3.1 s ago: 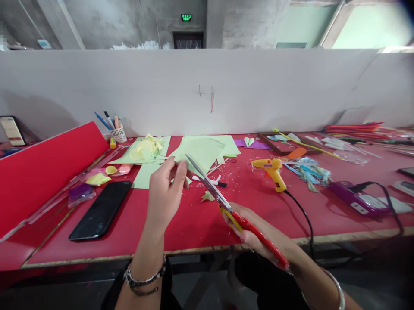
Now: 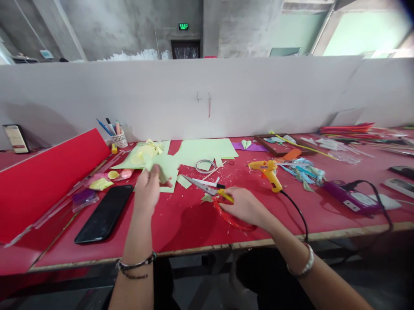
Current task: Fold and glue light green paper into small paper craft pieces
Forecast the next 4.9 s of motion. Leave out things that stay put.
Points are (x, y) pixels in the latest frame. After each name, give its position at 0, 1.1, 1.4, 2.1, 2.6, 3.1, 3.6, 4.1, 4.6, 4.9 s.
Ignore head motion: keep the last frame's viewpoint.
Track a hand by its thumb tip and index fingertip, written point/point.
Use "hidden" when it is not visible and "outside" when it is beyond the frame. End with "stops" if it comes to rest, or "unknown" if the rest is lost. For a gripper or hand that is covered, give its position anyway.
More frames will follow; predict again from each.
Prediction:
scissors with red and yellow handles: (219, 194) (219, 182) stops
small light green paper petal piece: hidden (210, 183) (212, 189) (207, 200) (218, 214) (224, 229) (222, 216) (220, 214) (218, 204) (218, 204)
left hand: (158, 164)/(161, 172) (159, 155)/(158, 160) (154, 148)/(145, 137) (212, 192)/(211, 194) (217, 213)/(220, 199) (222, 222)/(215, 224) (221, 202)/(218, 207) (220, 202)/(219, 203) (220, 203)/(219, 201) (221, 206)/(221, 199)
right hand: (218, 201)/(224, 202) (218, 182)/(224, 190) (220, 187)/(227, 194) (220, 216)/(213, 204) (221, 204)/(223, 210) (219, 211)/(219, 214) (218, 203)/(220, 208) (219, 200)/(222, 208) stops

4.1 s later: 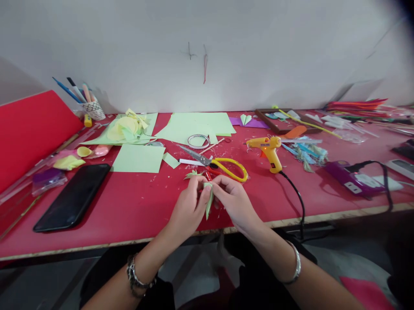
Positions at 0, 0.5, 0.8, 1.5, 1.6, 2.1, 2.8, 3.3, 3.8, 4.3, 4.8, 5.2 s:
small light green paper petal piece: (209, 200) (207, 188) (208, 188) (211, 187) (212, 185) (213, 184) (214, 183) (209, 187) (212, 184) (214, 182) stops
left hand: (209, 186)/(209, 186) (210, 186)/(209, 184) (211, 190)/(211, 182) (214, 190)/(213, 182) (215, 192)/(215, 201) (207, 195)/(201, 199) (211, 191)/(204, 212) (209, 186)/(208, 211) (214, 192)/(210, 211) (211, 191)/(210, 175) (205, 192)/(212, 174) (200, 193)/(210, 176)
right hand: (208, 183)/(212, 192) (208, 183)/(209, 191) (211, 182)/(210, 191) (215, 180)/(211, 185) (217, 179)/(213, 183) (218, 177)/(214, 181) (215, 184)/(215, 189) (211, 187)/(213, 191) (213, 186)/(219, 190) (218, 178)/(216, 186) stops

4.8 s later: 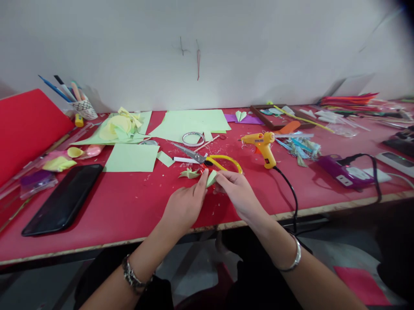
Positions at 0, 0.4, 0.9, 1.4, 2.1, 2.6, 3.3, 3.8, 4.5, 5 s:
small light green paper petal piece: (211, 179) (209, 180) (208, 182) (207, 183) (208, 183) (200, 195) (204, 198) (205, 193) (209, 184) (211, 180)
left hand: (199, 190)/(206, 172) (194, 191)/(204, 173) (195, 179)/(209, 186) (206, 191)/(201, 207) (206, 191)/(206, 201) (198, 195)/(196, 200) (210, 214)/(207, 220) (212, 211)/(207, 218) (203, 202)/(198, 209) (203, 189)/(206, 184)
right hand: (213, 174)/(208, 182) (211, 174)/(208, 184) (213, 173)/(210, 185) (211, 175)/(209, 185) (208, 179)/(207, 187) (201, 201)/(197, 205) (200, 198)/(195, 181) (204, 192)/(206, 189) (210, 179)/(214, 180) (213, 174)/(217, 180)

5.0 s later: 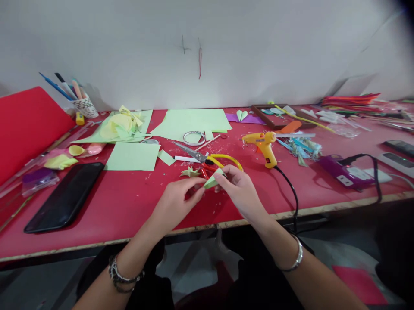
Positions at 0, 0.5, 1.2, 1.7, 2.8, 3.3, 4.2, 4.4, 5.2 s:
small light green paper petal piece: (213, 179) (203, 175) (207, 180) (199, 172) (195, 166) (193, 172) stops
yellow hot glue gun: (264, 143) (264, 143) (264, 143) (265, 142) (248, 157) (242, 162) stops
left hand: (204, 188)/(208, 182) (192, 177)/(194, 184) (202, 192)/(203, 188) (192, 178)/(194, 181) (189, 174)/(193, 171) (188, 177)/(194, 177) stops
right hand: (215, 173)/(218, 178) (206, 188)/(207, 182) (212, 181)/(207, 186) (269, 154)/(274, 150) (230, 173)/(245, 171) (228, 178)/(242, 178) (230, 179)/(238, 177) (232, 178)/(239, 176) (235, 177)/(243, 178)

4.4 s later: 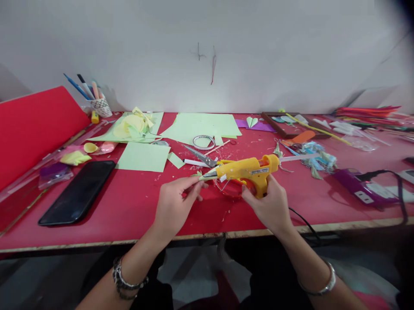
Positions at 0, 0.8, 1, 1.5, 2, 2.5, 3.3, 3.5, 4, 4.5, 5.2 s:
yellow hot glue gun: (253, 171) (255, 170) (255, 170) (255, 169) (254, 170) (254, 170) (256, 168) (258, 168) stops
right hand: (243, 185)/(251, 184) (247, 184)/(255, 186) (247, 185)/(255, 185) (249, 184)/(254, 183) (248, 185)/(252, 183) (248, 186)/(250, 182) (252, 184)/(256, 183) (253, 183)/(257, 184) (254, 183)/(257, 183) (254, 182)/(257, 182) (256, 180)/(259, 181)

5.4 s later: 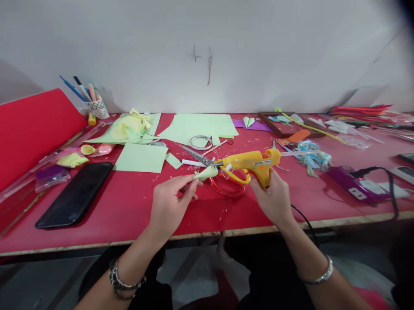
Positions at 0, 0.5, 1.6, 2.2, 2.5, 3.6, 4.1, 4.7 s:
small light green paper petal piece: (207, 173) (207, 173) (208, 173) (209, 168) (217, 173) (216, 193) (211, 193) (218, 201)
yellow hot glue gun: (256, 164) (257, 162) (266, 153) (276, 153) stops
left hand: (196, 182)/(201, 182) (196, 182)/(201, 182) (197, 181)/(200, 182) (198, 182)/(204, 178) (205, 183)/(210, 180) (204, 188)/(211, 186) (200, 184)/(208, 182) (206, 194)/(213, 191)
right hand: (253, 178)/(257, 179) (254, 177)/(259, 180) (267, 171)/(269, 159) (239, 180)/(236, 172) (230, 176)/(229, 168) (229, 180)/(227, 183) (222, 182)/(220, 186) (227, 181)/(227, 188)

